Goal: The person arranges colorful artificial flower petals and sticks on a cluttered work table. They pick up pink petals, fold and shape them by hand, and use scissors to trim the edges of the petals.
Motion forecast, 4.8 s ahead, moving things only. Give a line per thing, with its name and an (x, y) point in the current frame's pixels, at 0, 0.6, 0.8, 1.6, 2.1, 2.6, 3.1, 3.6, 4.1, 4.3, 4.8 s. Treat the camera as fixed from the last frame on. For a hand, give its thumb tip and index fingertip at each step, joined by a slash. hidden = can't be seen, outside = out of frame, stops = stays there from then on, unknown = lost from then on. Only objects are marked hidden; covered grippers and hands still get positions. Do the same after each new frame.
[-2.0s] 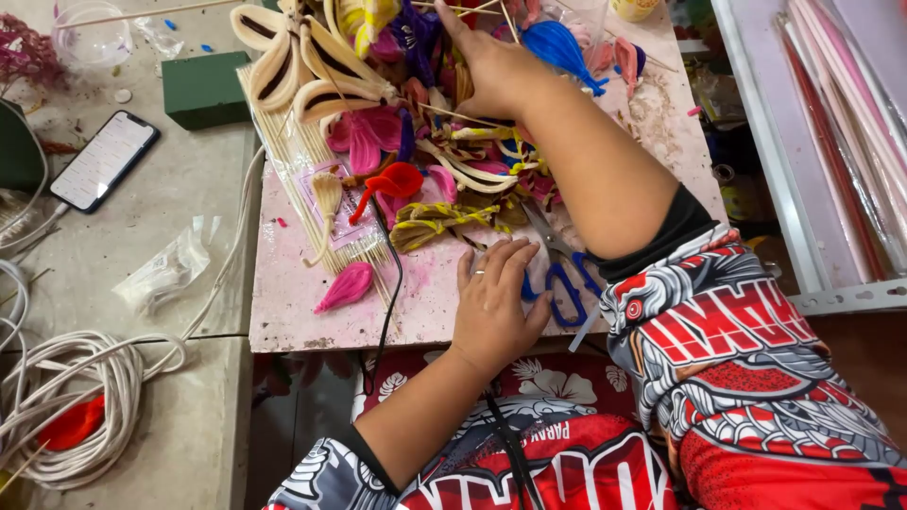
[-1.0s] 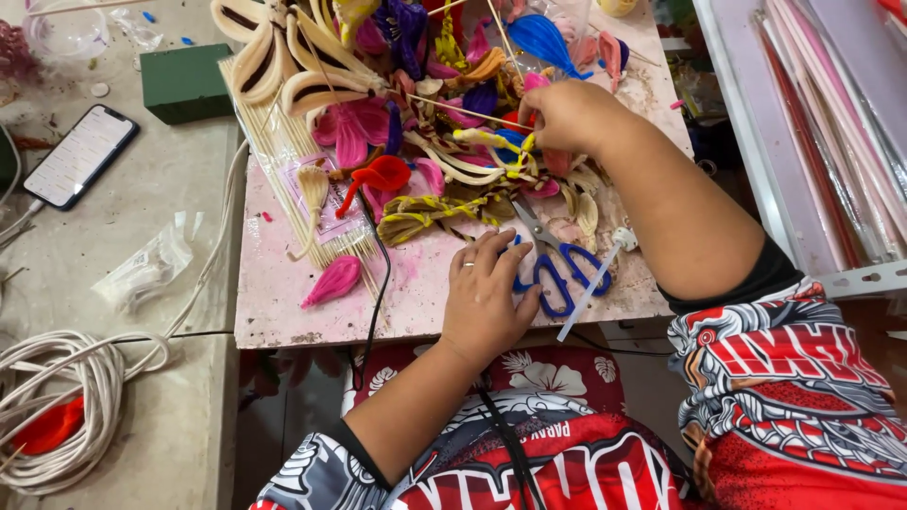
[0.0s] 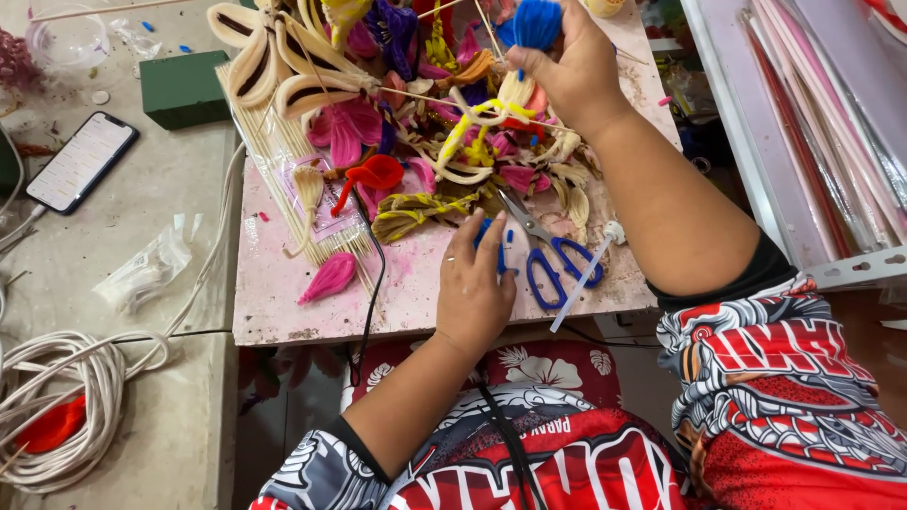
blue petal: (536, 24) (545, 62) (517, 83) (469, 261) stops
cream and brown flower on a stick: (319, 74) (319, 74) (319, 74) (319, 74) (319, 74) (319, 74) (319, 74) (318, 47) (313, 39) (299, 38) (299, 35)
pink multi-petal flower: (344, 126) (344, 126) (344, 126) (344, 126) (344, 126) (344, 126) (346, 128) (341, 108) (355, 50) (338, 87) (330, 101)
brown petal: hidden hidden hidden hidden (352, 146) (309, 159) stops
left hand: (505, 270)/(501, 217) (462, 257)/(437, 217) (461, 258)/(438, 217) (462, 258)/(439, 216) (470, 259)/(461, 224) stops
right hand: (508, 53)/(528, 11) (532, 61)/(526, 39) (513, 111)/(519, 91) (455, 170)/(456, 163) (383, 117)/(383, 104) (392, 175)/(364, 132) (383, 156)/(364, 131) (352, 136)/(329, 92) (373, 58)/(347, 19) (352, 83)/(328, 57) (371, 120)/(347, 104)

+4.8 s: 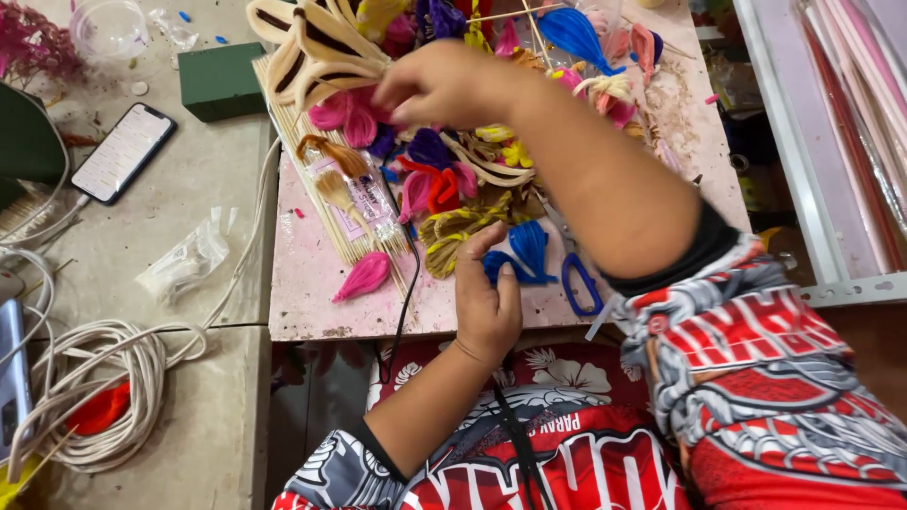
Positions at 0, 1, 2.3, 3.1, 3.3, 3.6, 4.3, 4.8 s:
blue petal: hidden hidden hidden hidden hidden hidden (498, 62) (519, 195)
right hand: (402, 119)/(378, 102) (531, 123)/(475, 64) (511, 108)/(498, 25) (461, 52)/(418, 18) (464, 61)/(431, 34) (475, 65)/(457, 51) (515, 65)/(504, 47) (536, 183)/(514, 157)

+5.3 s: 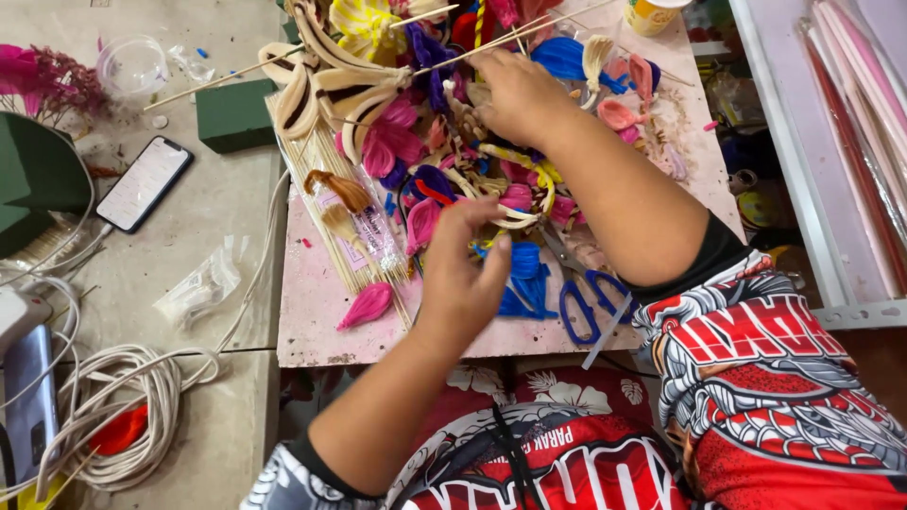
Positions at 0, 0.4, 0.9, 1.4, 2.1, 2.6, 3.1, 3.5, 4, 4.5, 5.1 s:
green floral tape roll: hidden hidden hidden hidden hidden hidden (513, 87) (593, 74) (427, 320) (196, 324) (210, 323)
cream and brown flower on a stick: (354, 85) (339, 72) (346, 72) (327, 76) (324, 79) (321, 80) (327, 89) (339, 99) stops
left hand: (500, 240)/(502, 216) (431, 109)/(450, 85) (450, 127)/(454, 94) (441, 134)/(438, 90) (443, 135)/(437, 90) (426, 126)/(430, 107) (427, 124)/(444, 104) (414, 148)/(432, 112) (423, 300)/(429, 279) (177, 320)/(163, 314) (418, 266)/(408, 240)
right hand: (481, 109)/(469, 62) (468, 98)/(451, 61) (485, 83)/(477, 72) (483, 92)/(445, 5) (468, 44)/(442, 3) (500, 66)/(488, 62) (536, 97)/(530, 99) (604, 105)/(601, 77) (509, 371)/(498, 293) (552, 389)/(539, 362) (547, 386)/(531, 363)

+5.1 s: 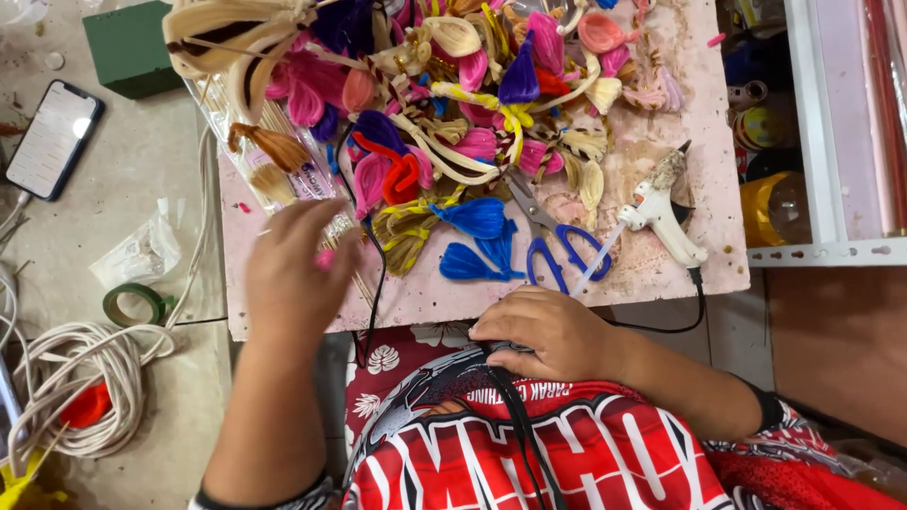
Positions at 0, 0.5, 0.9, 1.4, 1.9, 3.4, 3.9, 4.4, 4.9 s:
purple petal: hidden hidden hidden hidden hidden outside (542, 100) (566, 104) (572, 110)
red pipe-cleaner petal: (400, 174) (412, 110) (406, 102) (383, 62) (343, 187) stops
olive and yellow petal bunch: (405, 232) (412, 249) (406, 238) hidden hidden hidden hidden (349, 201) (333, 183)
left hand: (351, 231)/(336, 201) (450, 186)/(437, 103) (430, 169)/(433, 102) (400, 128)/(421, 65) (425, 227)/(417, 157) (417, 228)/(410, 183) (413, 213)/(405, 182) (332, 165)/(319, 139) (437, 204)/(446, 183)
right hand: (490, 361)/(474, 336) (492, 356)/(475, 327) (494, 356)/(477, 326) (528, 349)/(507, 319) unknown

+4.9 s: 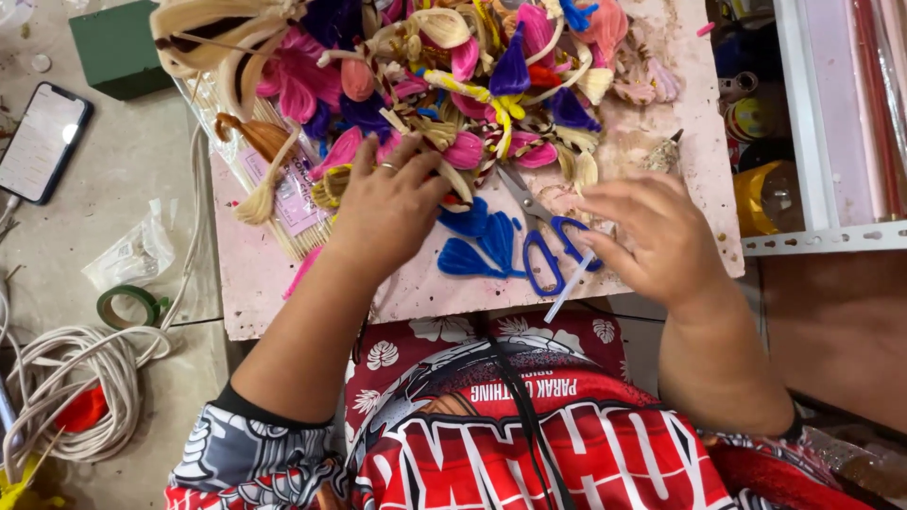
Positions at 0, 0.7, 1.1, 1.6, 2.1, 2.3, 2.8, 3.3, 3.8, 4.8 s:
pink petal: (303, 272) (303, 272) (303, 272) (303, 272) (303, 272) (303, 272) (303, 272) (303, 272) (251, 260) (381, 216)
pink petal: (463, 150) (463, 150) (440, 151) (420, 132) (391, 103) (323, 126) (230, 195) (302, 269) (305, 232) (436, 215)
pink petal: hidden hidden hidden hidden hidden hidden hidden hidden (544, 24) (471, 233)
olive and yellow petal bunch: (332, 187) (301, 194) stops
left hand: (435, 206)/(444, 185) (444, 176)/(462, 163) (440, 191)/(435, 175) (437, 161)/(428, 143) (404, 104)/(398, 91) (332, 119)/(338, 114) (246, 193)/(229, 161) (295, 282)/(277, 252) (305, 250)/(286, 243) (400, 204)/(396, 180)
right hand: (581, 237)/(578, 201) (586, 262)/(583, 243) (579, 274)/(577, 254) (576, 277)/(574, 257) (574, 283)/(568, 253) (585, 275)/(583, 240) (554, 27)/(576, 12) (540, 37)/(545, 25) outside (538, 96)/(533, 74)

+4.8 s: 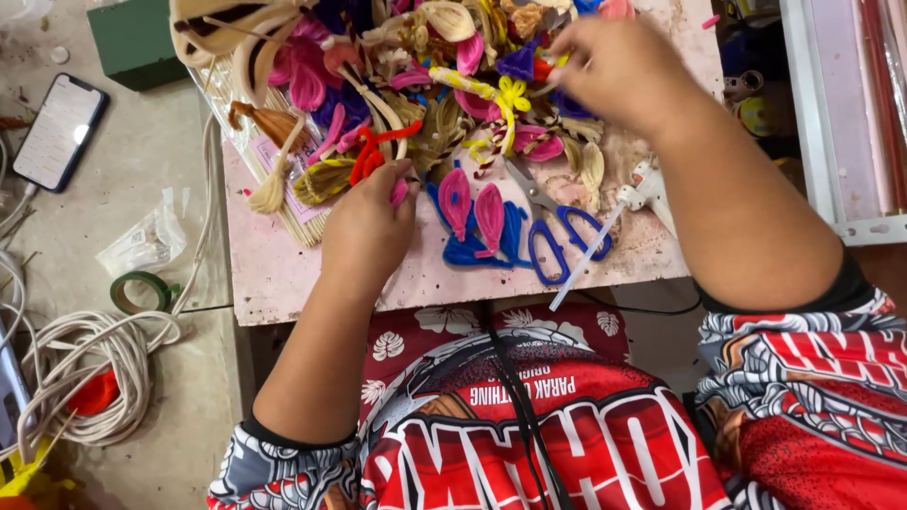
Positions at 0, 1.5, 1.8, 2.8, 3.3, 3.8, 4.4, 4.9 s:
pink petal: (400, 191) (387, 196) (392, 198) (388, 210) (385, 211) (392, 210) (335, 187) (358, 165)
pink petal: hidden (501, 54) (476, 192) (451, 204) stops
pink petal: (537, 143) (537, 143) (537, 143) (537, 143) (537, 143) (525, 134) (553, 106) (514, 148)
left hand: (414, 188)/(410, 165) (412, 194)/(414, 175) (414, 200)/(413, 175) (408, 209)/(408, 190) (408, 210)/(408, 191) (415, 207)/(412, 185) (364, 181)/(352, 152) (486, 181)/(480, 109)
right hand: (552, 80)/(547, 59) (518, 50)/(506, 47) (474, 182)/(471, 149) (486, 48)/(477, 37) (482, 48)/(479, 32) (541, 154)/(536, 138) (578, 89)/(567, 80) (532, 129)/(526, 121)

